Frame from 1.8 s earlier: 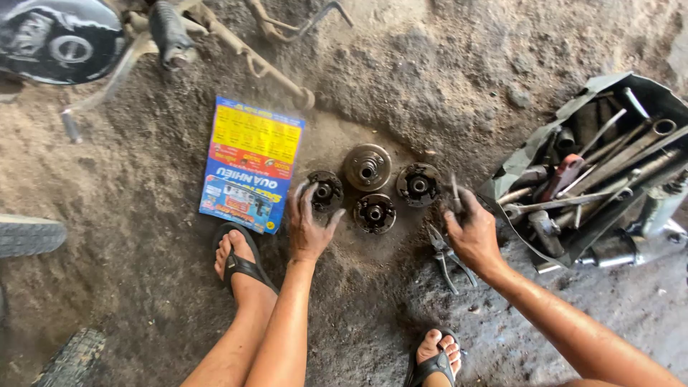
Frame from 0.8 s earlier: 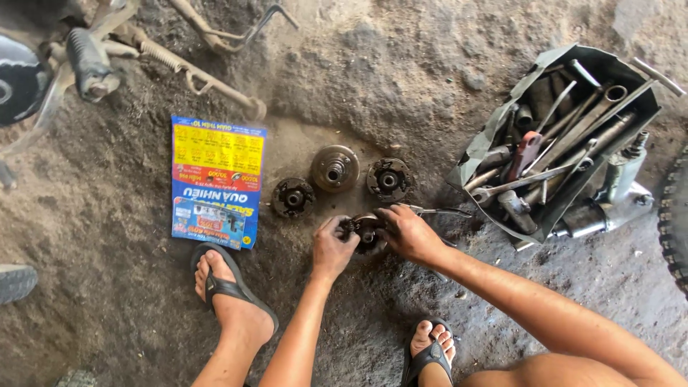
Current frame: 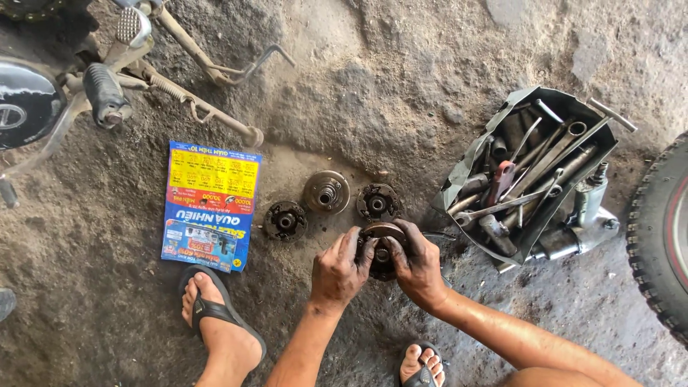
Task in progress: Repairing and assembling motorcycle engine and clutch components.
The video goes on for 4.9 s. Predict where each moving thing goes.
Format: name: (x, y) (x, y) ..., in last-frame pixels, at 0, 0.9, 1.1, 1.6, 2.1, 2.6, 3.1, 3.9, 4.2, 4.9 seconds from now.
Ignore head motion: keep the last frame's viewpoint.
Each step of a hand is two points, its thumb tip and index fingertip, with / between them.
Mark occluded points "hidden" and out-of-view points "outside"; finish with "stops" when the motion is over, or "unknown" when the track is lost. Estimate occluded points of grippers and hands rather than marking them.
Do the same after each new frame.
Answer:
round clutch shoe assembly: (382, 250) (358, 249) (352, 249) (344, 244) (344, 245) (343, 244) (343, 245) (342, 246) (341, 246) (330, 239)
needle-nose pliers: (439, 234) (439, 234) (439, 234) (408, 240) (404, 242) (407, 237) (370, 249) (369, 255) (365, 258) (413, 224)
left hand: (371, 241)/(357, 227) (348, 243)/(341, 238) (346, 244)/(335, 237) (345, 251)/(331, 238) (363, 260)/(338, 224) (363, 261)/(340, 223) (363, 259)/(338, 220) (360, 259)/(339, 221) (361, 261)/(341, 224) (374, 210)/(374, 189)
right hand: (388, 239)/(394, 222) (395, 241)/(401, 223) (399, 273)/(418, 238) (420, 276)/(421, 253) (426, 260)/(422, 236) (429, 248)/(425, 234) (377, 257)/(386, 255) (373, 257)/(378, 264) (369, 261)/(373, 260) (415, 231)/(423, 229)

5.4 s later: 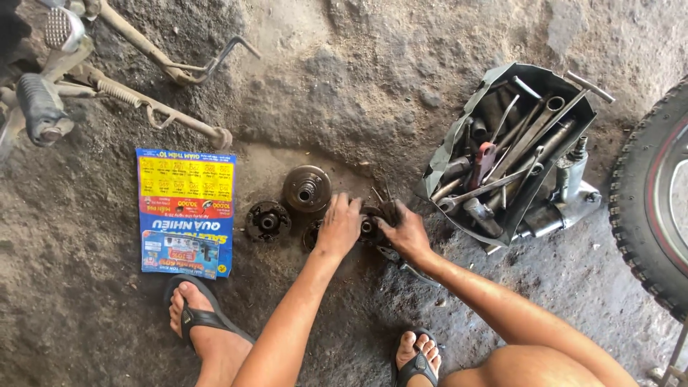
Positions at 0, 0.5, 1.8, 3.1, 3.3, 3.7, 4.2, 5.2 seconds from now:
round clutch shoe assembly: (367, 225) (372, 232) (362, 206) stops
needle-nose pliers: (388, 209) (400, 221) (397, 219) (385, 219) (384, 219) (384, 218) (381, 223) (398, 218)
left hand: (357, 213)/(357, 199) (364, 225)/(358, 203) (383, 232)/(355, 181) (381, 223)/(360, 185) (379, 222)/(360, 185) (379, 221)/(360, 185) (380, 219)/(360, 184) (377, 223)/(363, 186)
right hand: (376, 220)/(381, 209) (385, 226)/(386, 221) (398, 229)/(400, 224) (387, 228)/(396, 235) (397, 234)/(399, 231) (384, 228)/(390, 231) (393, 239)/(393, 235) (400, 224)/(400, 228)

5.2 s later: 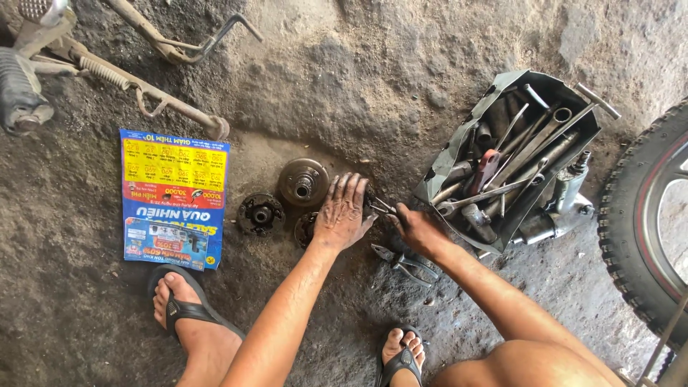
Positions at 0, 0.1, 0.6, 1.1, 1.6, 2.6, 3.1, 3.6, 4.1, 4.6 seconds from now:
needle-nose pliers: (393, 212) (392, 211) (392, 218) (389, 215) (384, 211) (382, 193) (392, 215) (391, 214) (389, 217) (386, 219)
left hand: (373, 217)/(363, 178) (372, 219)/(361, 177) (368, 225)/(370, 181) (365, 224)/(373, 182) (369, 226)/(371, 178) (368, 209)/(366, 193) (366, 212)/(368, 202) (365, 214)/(365, 202) (354, 234)/(349, 227) (354, 225)/(373, 183)
right hand: (395, 219)/(394, 222) (393, 219)/(397, 216) (388, 221)/(391, 220) (384, 218)/(384, 221) (383, 218)/(384, 215) (398, 199)/(405, 204) (385, 219)/(390, 216) (386, 222)/(383, 214) (385, 227)/(390, 226) (381, 226)/(390, 231)

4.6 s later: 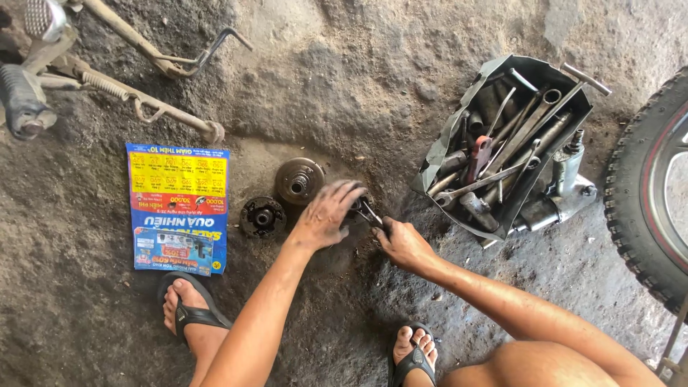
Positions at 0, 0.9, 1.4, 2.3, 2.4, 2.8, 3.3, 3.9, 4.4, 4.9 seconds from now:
left hand: (347, 230)/(361, 187) (365, 222)/(353, 180) (370, 225)/(355, 182) (364, 223)/(350, 181) (365, 222)/(346, 179) (363, 226)/(350, 183) (363, 228)/(349, 185) (364, 226)/(359, 207) stops
right hand: (373, 228)/(383, 233) (381, 225)/(391, 229) (377, 224)/(376, 226) (381, 224)/(389, 226) (383, 234)/(393, 233) (389, 227)/(393, 226) (388, 228)/(393, 226) (395, 227)/(399, 226) (390, 221)/(392, 220) (381, 223)/(383, 218)

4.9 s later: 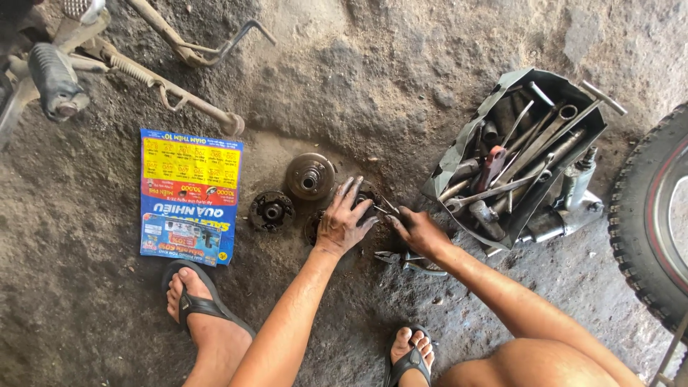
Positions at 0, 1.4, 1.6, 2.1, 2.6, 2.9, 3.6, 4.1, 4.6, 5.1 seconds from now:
needle-nose pliers: (396, 214) (393, 217) (388, 213) (380, 213) (392, 217) (390, 217) (388, 209) (397, 209) (392, 215) (388, 210)
left hand: (375, 218)/(369, 201) (374, 225)/(370, 177) (374, 220)/(370, 176) (377, 218)/(371, 179) (373, 224)/(371, 180) (375, 222)/(369, 179) (373, 219)/(369, 171) (374, 207)/(369, 198) (374, 208)/(370, 191) (373, 217)/(372, 178)
right hand: (391, 220)/(392, 215) (393, 225)/(404, 226) (402, 226)/(407, 227) (399, 232)/(400, 228) (390, 225)/(400, 221) (386, 220)/(393, 215) (384, 214)/(392, 219) (395, 215)/(402, 217) (389, 217)/(390, 220) (383, 212)/(385, 213)

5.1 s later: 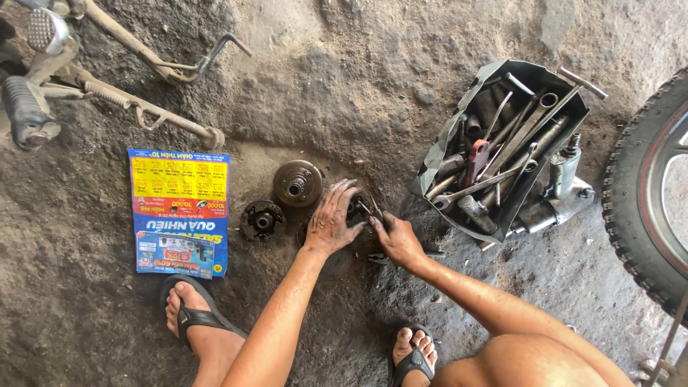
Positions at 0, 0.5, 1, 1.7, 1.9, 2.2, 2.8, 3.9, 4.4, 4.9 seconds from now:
needle-nose pliers: (377, 216) (379, 221) (402, 229) (354, 227) (352, 228) (351, 229) (349, 231) (365, 221) (352, 227) (347, 231)
left hand: (362, 225)/(357, 186) (354, 216)/(356, 205) (374, 254)/(371, 244) (350, 243)/(312, 207) (346, 240)/(316, 207) (339, 240)/(319, 209) (336, 242)/(317, 211) (345, 235)/(315, 205) (347, 237)/(332, 221) (347, 238)/(334, 226)
right hand: (372, 219)/(375, 219) (374, 229)/(378, 228) (407, 242)/(416, 240) (354, 234)/(360, 231) (353, 236)/(359, 231) (349, 235)/(357, 232) (349, 241)/(354, 237) (369, 231)/(376, 227) (373, 239)/(375, 234) (368, 246)/(368, 238)

